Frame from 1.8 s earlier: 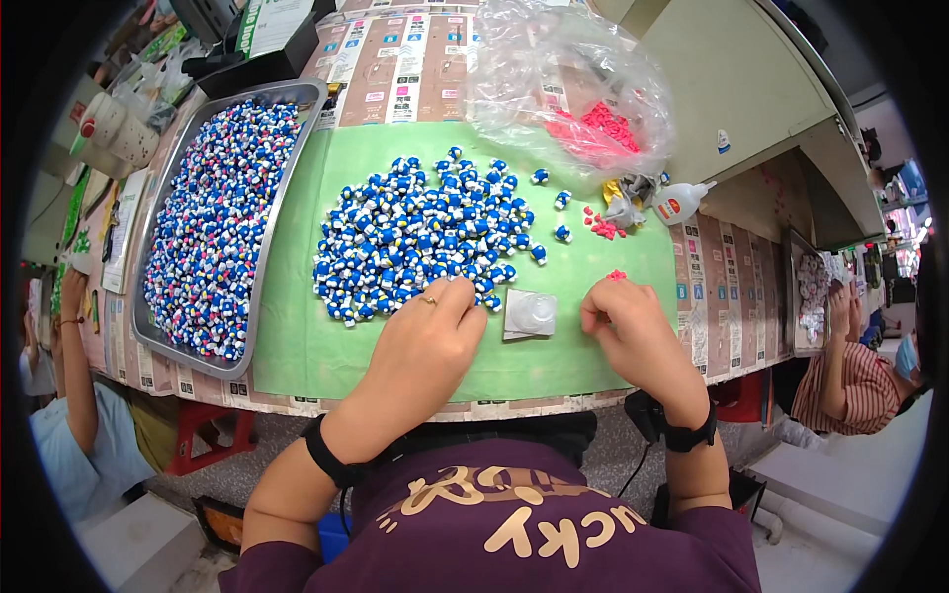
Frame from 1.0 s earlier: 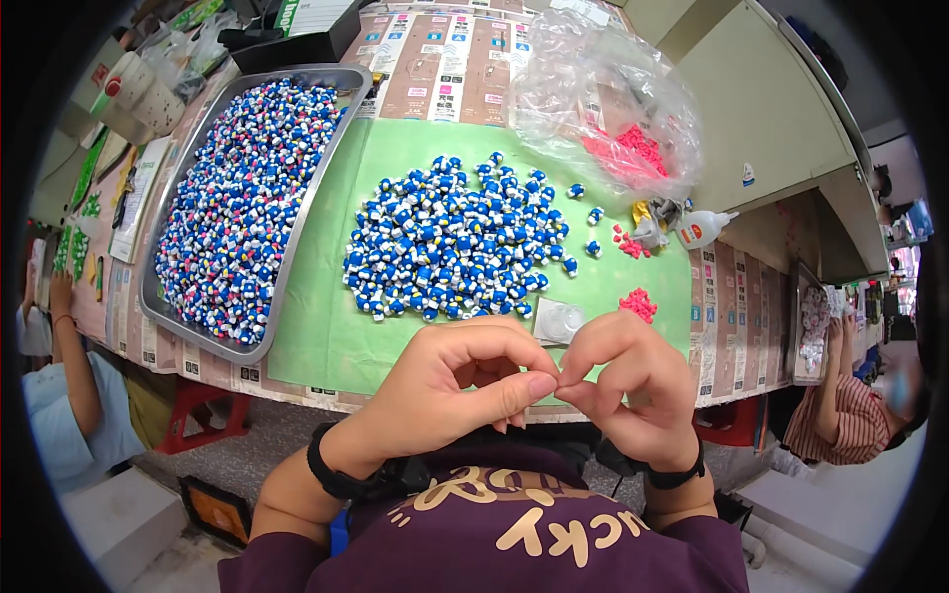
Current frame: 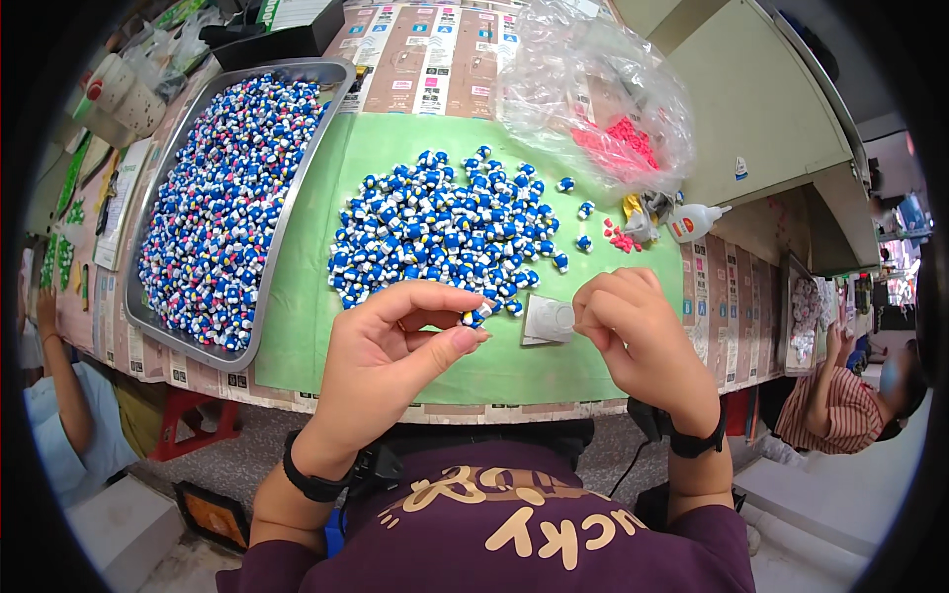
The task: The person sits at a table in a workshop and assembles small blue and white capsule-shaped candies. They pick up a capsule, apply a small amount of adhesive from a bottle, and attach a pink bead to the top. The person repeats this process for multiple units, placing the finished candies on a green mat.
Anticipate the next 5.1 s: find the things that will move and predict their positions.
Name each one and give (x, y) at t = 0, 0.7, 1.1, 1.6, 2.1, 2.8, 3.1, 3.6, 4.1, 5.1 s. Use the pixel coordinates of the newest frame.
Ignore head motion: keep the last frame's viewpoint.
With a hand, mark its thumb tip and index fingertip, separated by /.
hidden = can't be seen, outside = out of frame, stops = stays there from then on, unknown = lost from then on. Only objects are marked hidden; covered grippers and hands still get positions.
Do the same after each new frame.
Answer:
blue and white capsule: (476, 316) (530, 337) (488, 356) hidden hidden hidden hidden hidden hidden hidden
pink bead: hidden (538, 345) (485, 366) hidden hidden hidden hidden hidden hidden hidden
blue and white capsule: hidden hidden hidden (459, 335) (467, 339) (461, 333) (459, 330) (454, 325) (518, 320) hidden
pink bead: hidden hidden hidden hidden hidden (567, 377) (558, 380) (560, 364) (562, 346) hidden
left hand: (469, 340)/(471, 301) (519, 363)/(516, 330) (476, 371)/(479, 362) (205, 277)/(193, 258) (473, 353)/(472, 332) (545, 384)/(557, 367) (539, 385)/(550, 371) (455, 346)/(468, 317) (512, 351)/(515, 313) (179, 295)/(170, 291)
right hand: (605, 330)/(605, 333) (546, 354)/(585, 379) (576, 353)/(614, 345) (628, 338)/(634, 334) (626, 334)/(632, 330) (576, 376)/(608, 389) (569, 383)/(601, 391) (600, 323)/(595, 322) (571, 353)/(608, 358) (639, 317)/(645, 315)

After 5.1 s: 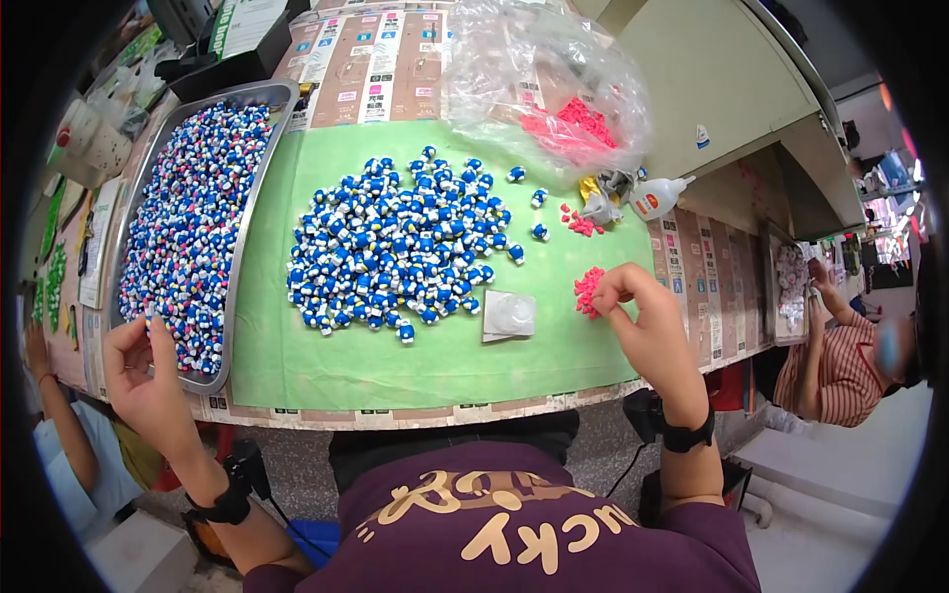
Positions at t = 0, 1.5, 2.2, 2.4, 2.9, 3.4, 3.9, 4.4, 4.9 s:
blue and white capsule: (405, 332) hidden (452, 329) (423, 325) (471, 331) (462, 361) hidden hidden hidden
pink bead: hidden (509, 384) (498, 366) (495, 361) (485, 345) (457, 375) hidden hidden hidden
left hand: (157, 325)/(148, 322) (495, 388)/(505, 373) (447, 352)/(458, 323) (417, 346)/(422, 313) (463, 366)/(440, 328) (455, 379)/(446, 374) (209, 301)/(192, 288) (425, 332)/(425, 316) (420, 354)/(427, 335)
right hand: (608, 302)/(613, 298) (527, 389)/(547, 400) (573, 313)/(564, 306) (564, 310)/(546, 307) (502, 341)/(536, 351) (489, 347)/(539, 326) (601, 307)/(606, 304) (584, 318)/(583, 316) (582, 316)/(582, 314)

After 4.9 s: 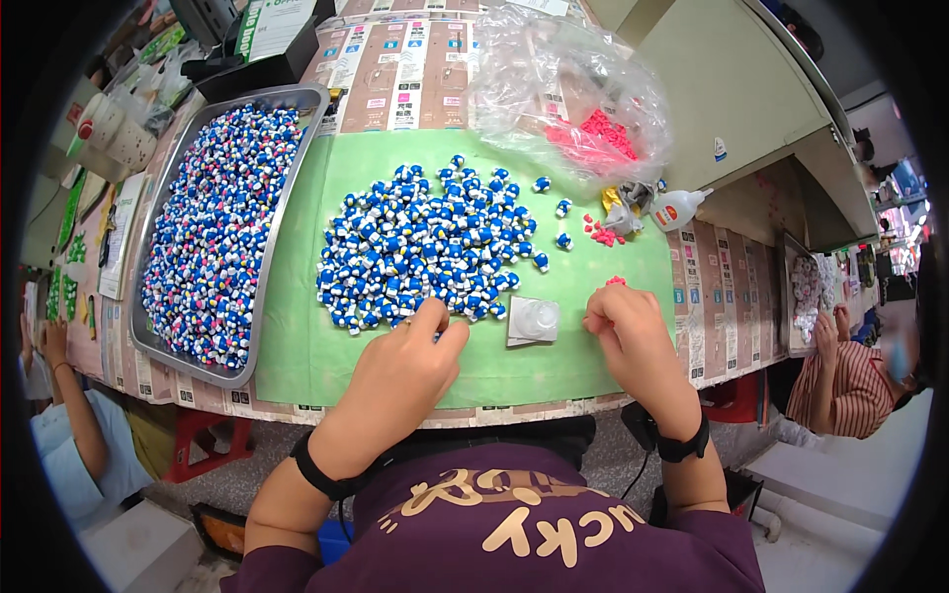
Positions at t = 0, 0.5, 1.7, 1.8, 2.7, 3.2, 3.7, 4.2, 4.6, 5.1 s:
blue and white capsule: hidden hidden (442, 325) (444, 325) (460, 351) hidden hidden hidden hidden hidden
pink bead: hidden (529, 379) (560, 317) (560, 318) (458, 361) hidden hidden hidden hidden hidden
blue and white capsule: hidden hidden hidden hidden hidden hidden hidden (400, 334) (413, 341) (424, 330)
pink bead: hidden hidden hidden hidden hidden hidden hidden (559, 325) (552, 332) (542, 342)
left hand: (443, 356)/(451, 338) (518, 394)/(527, 370) (440, 344)/(446, 305) (444, 343)/(449, 302) (432, 358)/(426, 356) (283, 307)/(273, 286) (418, 339)/(420, 320) (415, 360)/(421, 341) (410, 353)/(410, 335) (426, 346)/(431, 321)
right hand: (602, 324)/(601, 322) (545, 375)/(564, 394) (587, 315)/(584, 322) (585, 317)/(588, 324) (562, 328)/(601, 316) (621, 328)/(627, 323) (622, 333)/(624, 326) (585, 323)/(583, 317) (581, 314)/(572, 313) (551, 340)/(581, 341)

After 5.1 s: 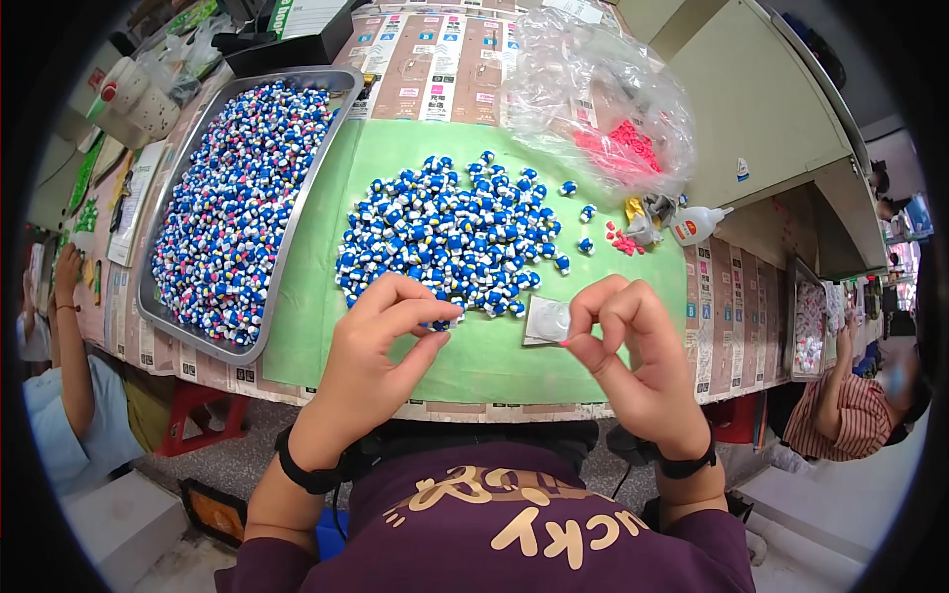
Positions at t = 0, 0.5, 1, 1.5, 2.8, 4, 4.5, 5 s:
blue and white capsule: (443, 322) (493, 329) (477, 317) (460, 305) hidden hidden hidden hidden
pink bead: (564, 342) (505, 334) hidden hidden hidden hidden hidden hidden
blue and white capsule: hidden hidden hidden hidden (410, 323) hidden (468, 334) (507, 330)
pink bead: hidden hidden hidden hidden hidden (553, 394) (556, 370) (558, 346)
left hand: (444, 338)/(452, 314) (495, 349)/(493, 313) (508, 382)/(520, 365) (423, 281)/(452, 280) (389, 335)/(388, 314) (537, 402)/(546, 394) (462, 350)/(478, 320) (494, 349)/(501, 316)
right hand: (572, 341)/(603, 344) (516, 339)/(549, 342) (502, 358)/(539, 334) (577, 317)/(622, 303) (614, 330)/(622, 322) (560, 397)/(600, 394) (598, 325)/(596, 324) (572, 344)/(597, 357)

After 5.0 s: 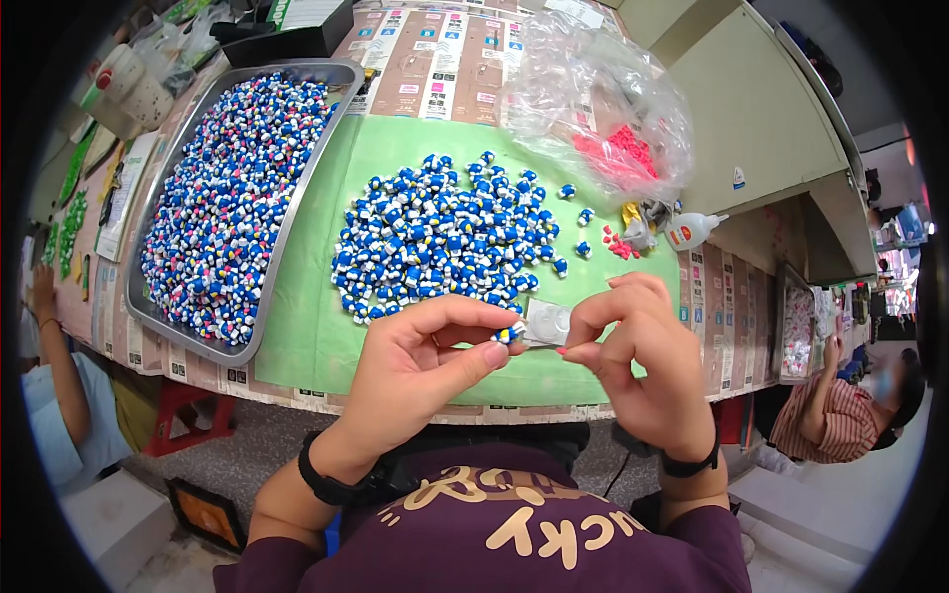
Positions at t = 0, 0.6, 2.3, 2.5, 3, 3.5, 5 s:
blue and white capsule: (510, 334) (528, 357) hidden hidden hidden hidden hidden
pink bead: (562, 350) (530, 367) hidden hidden hidden hidden hidden
left hand: (497, 352)/(504, 319) (513, 375)/(525, 355) (538, 385)/(552, 373) (541, 386)/(548, 377) (512, 381)/(535, 358) (467, 351)/(482, 320) (205, 268)/(184, 250)
right hand: (574, 348)/(601, 361) (535, 367)/(584, 372) (572, 386)/(593, 395) (563, 391)/(589, 400) (580, 360)/(605, 359) (599, 323)/(595, 327) (627, 332)/(632, 328)

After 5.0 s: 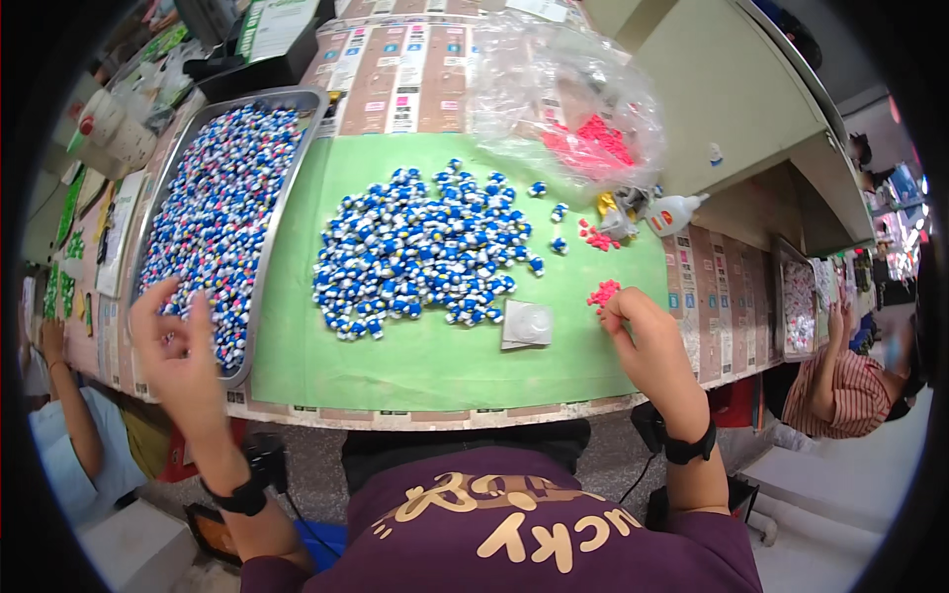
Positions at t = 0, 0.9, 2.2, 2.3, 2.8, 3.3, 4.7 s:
blue and white capsule: hidden (409, 320) (453, 337) (463, 336) (507, 340) (436, 344) hidden
pink bead: hidden hidden hidden (555, 328) (516, 347) (436, 354) hidden
left hand: (197, 297)/(176, 281) (398, 332)/(414, 318) (447, 356)/(452, 322) (456, 359)/(461, 324) (498, 365)/(497, 330) (431, 363)/(427, 352) (512, 371)/(521, 364)
right hand: (616, 325)/(619, 320) (583, 345)/(600, 343) (579, 325)/(577, 328) (582, 332)/(585, 336) (525, 349)/(565, 367) (558, 348)/(611, 321) (542, 373)/(555, 380)

